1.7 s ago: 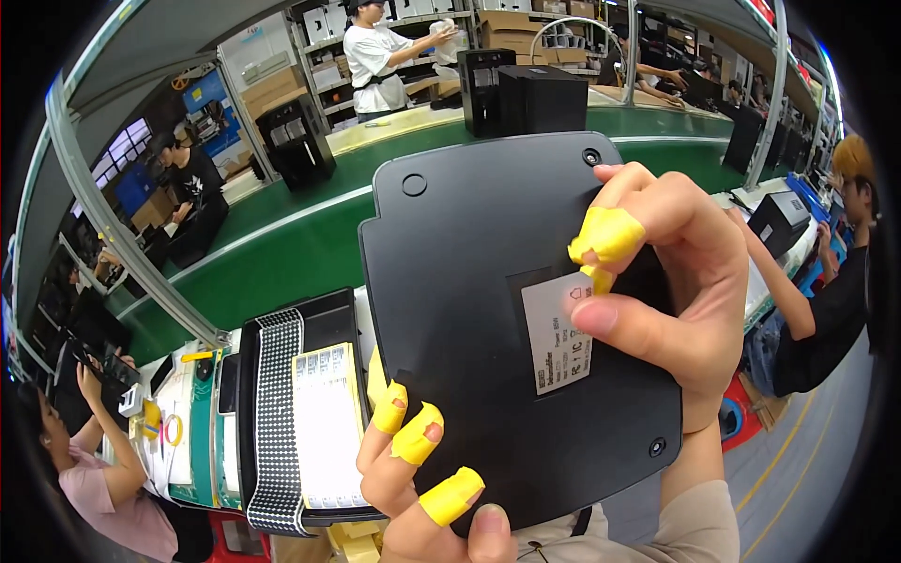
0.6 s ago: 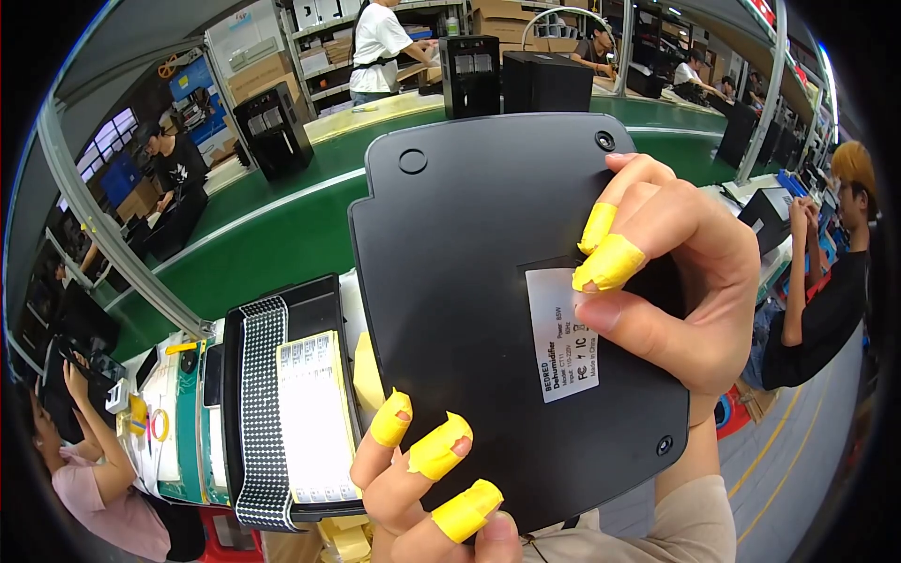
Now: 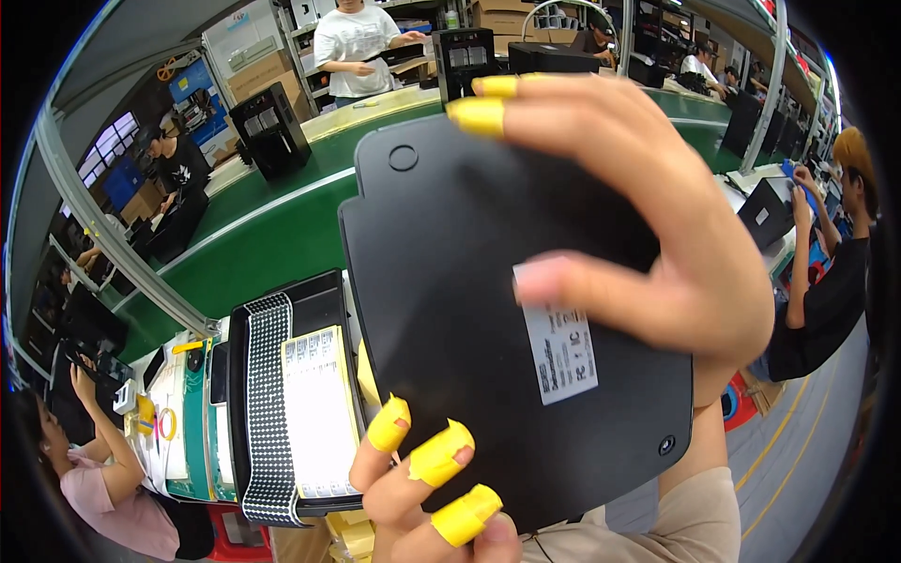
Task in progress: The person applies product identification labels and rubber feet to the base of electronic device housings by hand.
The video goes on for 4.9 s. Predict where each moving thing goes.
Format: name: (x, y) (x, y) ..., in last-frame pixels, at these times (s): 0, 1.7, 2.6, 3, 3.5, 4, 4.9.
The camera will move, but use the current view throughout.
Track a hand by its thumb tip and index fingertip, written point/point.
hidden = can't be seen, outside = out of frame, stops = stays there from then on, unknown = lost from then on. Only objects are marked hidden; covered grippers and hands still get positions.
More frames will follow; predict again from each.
black device housing: (514, 310) (485, 202) stops
silver product label: (558, 332) hidden hidden hidden hidden (465, 112) (465, 112)
round black rubber foot: hidden hidden hidden hidden hidden (598, 143) (564, 152)
left hand: (504, 515)/(476, 491) (492, 446)/(497, 423) (436, 463)/(408, 442) (443, 461)/(432, 444) (461, 461)/(460, 458) (461, 467)/(452, 463) (477, 461)/(470, 457)
right hand: (534, 266)/(486, 124) (612, 506)/(605, 521) (521, 437)/(514, 429) (520, 437)/(516, 431) (529, 418)/(527, 410) (598, 159)/(604, 127) (569, 139)/(579, 119)

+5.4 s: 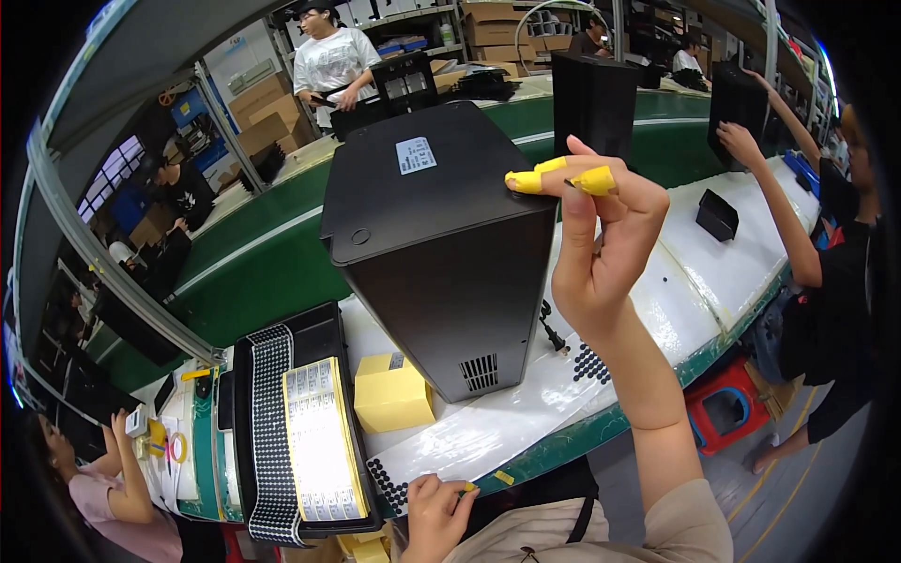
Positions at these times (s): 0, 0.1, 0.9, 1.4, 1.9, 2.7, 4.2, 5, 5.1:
round black rubber foot: hidden (446, 499) (368, 245) (371, 250) hidden hidden (366, 260) (366, 260) (364, 239)
round black rubber foot: (570, 183) (577, 179) (579, 176) (578, 178) (518, 83) (458, 104) hidden hidden hidden
left hand: (472, 496)/(461, 495) (461, 498)/(455, 499) (345, 235)/(334, 226) (353, 243)/(352, 238) (373, 294)/(364, 238) (387, 293)/(375, 233) (360, 128)/(353, 103) (340, 137)/(362, 113) (313, 135)/(336, 111)
right hand: (558, 195)/(579, 171) (577, 189)/(590, 169) (582, 185)/(592, 170) (580, 187)/(590, 172) (522, 84)/(518, 83) (461, 102)/(471, 115) (450, 102)/(438, 85) (449, 98)/(437, 79) (453, 95)/(441, 86)

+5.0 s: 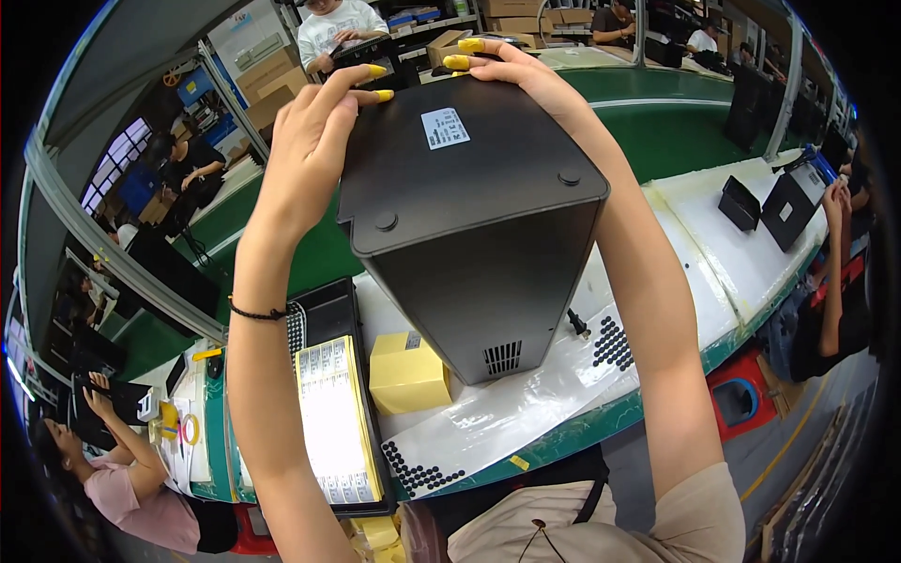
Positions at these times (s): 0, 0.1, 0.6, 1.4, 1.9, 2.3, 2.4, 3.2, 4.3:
black device housing: (476, 225) (470, 228) (472, 223) (459, 125) (456, 130) (489, 179) stops
silver product label: (445, 128) (441, 129) (442, 129) (450, 76) hidden hidden hidden hidden hidden
yellow backing sheet with one label: (408, 372) (408, 372) (408, 372) (408, 372) (408, 372) (407, 376) (409, 373) (443, 335) (443, 336)
left hand: (356, 109)/(380, 83) (326, 108)/(351, 81) (516, 366)/(562, 357) (461, 270)/(484, 253) (405, 336)/(405, 302) (409, 356)/(409, 318) (414, 348)/(418, 319) (441, 302)/(445, 310) (438, 309)/(434, 313)
right hand: (475, 69)/(461, 49) (479, 66)/(465, 56) (596, 174)/(565, 136) (499, 136)/(499, 109) (480, 46)/(475, 42) (464, 191)/(470, 167) (454, 273)/(451, 255) (462, 299)/(462, 300) (463, 309)/(459, 305)

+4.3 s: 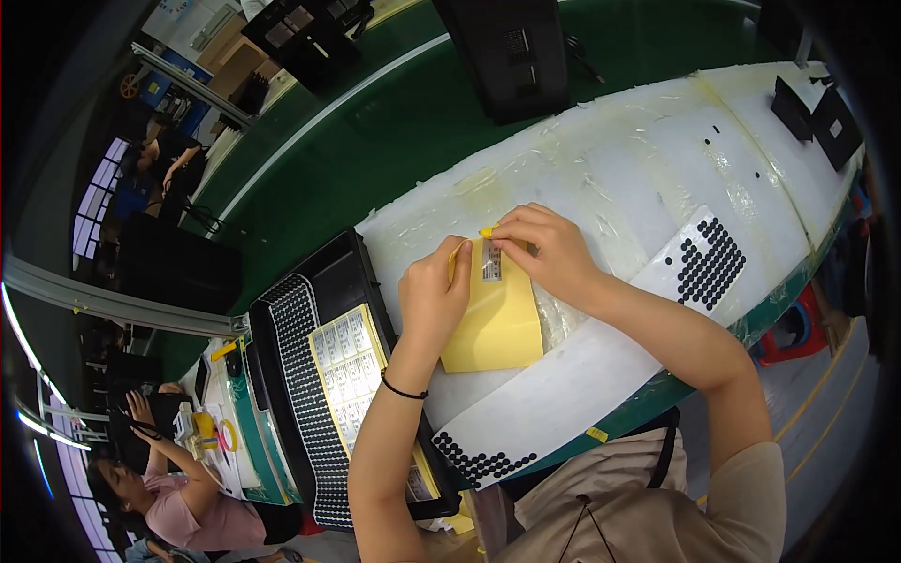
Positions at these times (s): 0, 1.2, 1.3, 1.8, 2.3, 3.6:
right hand: (503, 244)/(497, 239) (498, 264)/(500, 253) stops

